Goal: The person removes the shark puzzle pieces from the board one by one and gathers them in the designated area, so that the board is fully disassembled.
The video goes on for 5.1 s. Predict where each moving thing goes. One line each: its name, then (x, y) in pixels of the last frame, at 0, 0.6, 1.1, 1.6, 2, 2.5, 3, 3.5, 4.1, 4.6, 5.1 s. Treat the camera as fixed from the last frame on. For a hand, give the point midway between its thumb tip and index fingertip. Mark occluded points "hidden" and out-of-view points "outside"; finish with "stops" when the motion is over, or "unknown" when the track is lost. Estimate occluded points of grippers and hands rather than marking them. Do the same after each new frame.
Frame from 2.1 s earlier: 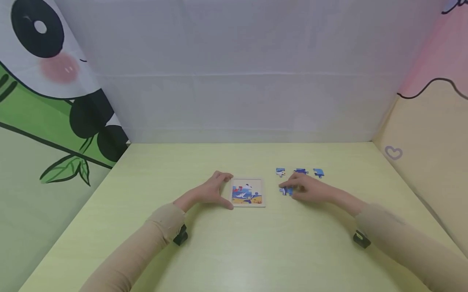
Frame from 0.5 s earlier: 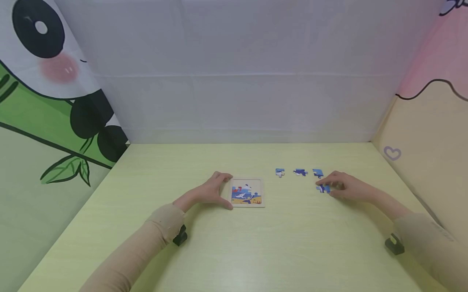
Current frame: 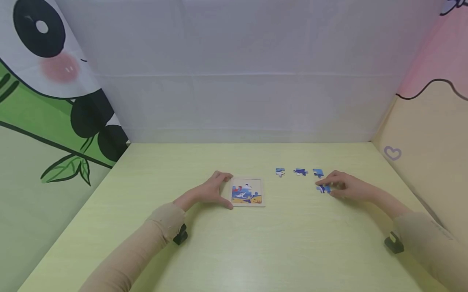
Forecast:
right hand: (316, 189) (316, 189) (315, 190) (315, 190) (306, 187) (275, 178) (246, 187) (241, 190) stops

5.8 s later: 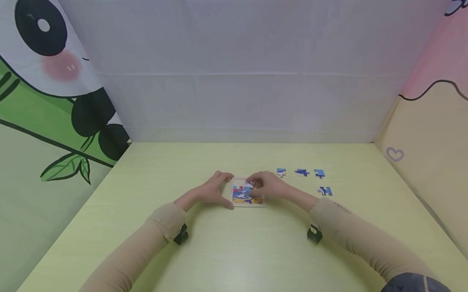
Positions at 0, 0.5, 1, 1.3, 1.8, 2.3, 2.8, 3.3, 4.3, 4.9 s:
blue and white puzzle piece with shark body: (249, 191) (253, 191) (267, 190) (276, 192) (290, 190) (301, 192) (305, 191) stops
right hand: (241, 188) (246, 192) (260, 187) (269, 189) (283, 187) (295, 191) (299, 190) (299, 190) (300, 190) (296, 183)

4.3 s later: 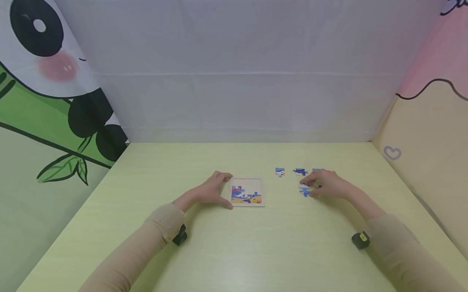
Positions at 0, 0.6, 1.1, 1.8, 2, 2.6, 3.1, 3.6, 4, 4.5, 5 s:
red and blue puzzle piece: (237, 190) (237, 190) (237, 190) (237, 190) (237, 190) (237, 190) (238, 190) (238, 190) (238, 190) (241, 189) (250, 189)
right hand: (298, 189) (294, 182) (264, 174) (236, 185) (234, 189) (234, 191) (234, 188) (234, 189) (235, 189) (238, 187) (246, 188)

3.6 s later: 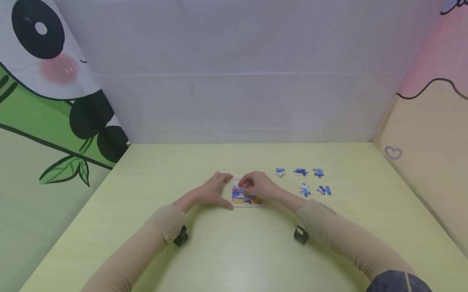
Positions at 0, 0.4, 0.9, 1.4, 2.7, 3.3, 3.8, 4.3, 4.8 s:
red and blue puzzle piece: (238, 191) (239, 191) (242, 190) (250, 190) (282, 190) stops
right hand: (235, 189) (235, 189) (238, 187) (246, 188) (278, 190) stops

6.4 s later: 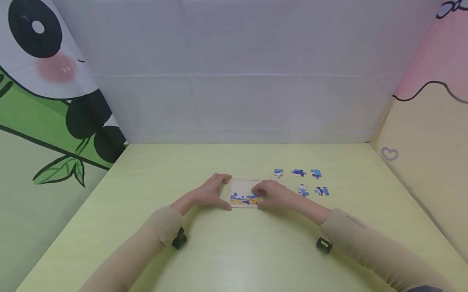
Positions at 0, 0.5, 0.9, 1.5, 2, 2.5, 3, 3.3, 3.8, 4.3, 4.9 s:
orange and blue corner puzzle piece: (255, 200) (255, 200) (255, 199) (255, 199) (254, 197) (257, 197) (262, 199) (265, 199) (280, 211) (309, 218) (328, 213)
right hand: (248, 199) (248, 199) (248, 199) (247, 199) (248, 200) (249, 198) (254, 200) (255, 201) (271, 211) (297, 219) (316, 214)

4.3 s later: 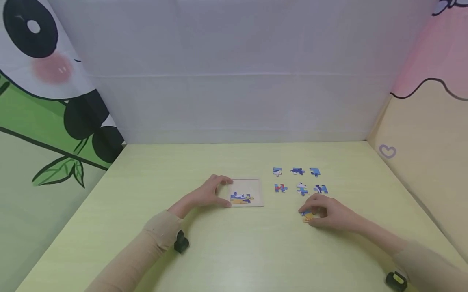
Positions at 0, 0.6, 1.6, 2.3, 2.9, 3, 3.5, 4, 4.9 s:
orange and blue corner puzzle piece: (308, 217) (327, 212) (328, 212) (328, 215) (328, 215) hidden hidden hidden hidden
right hand: (296, 217) (315, 212) (317, 212) (305, 198) (258, 187) (252, 188) (238, 198) stops

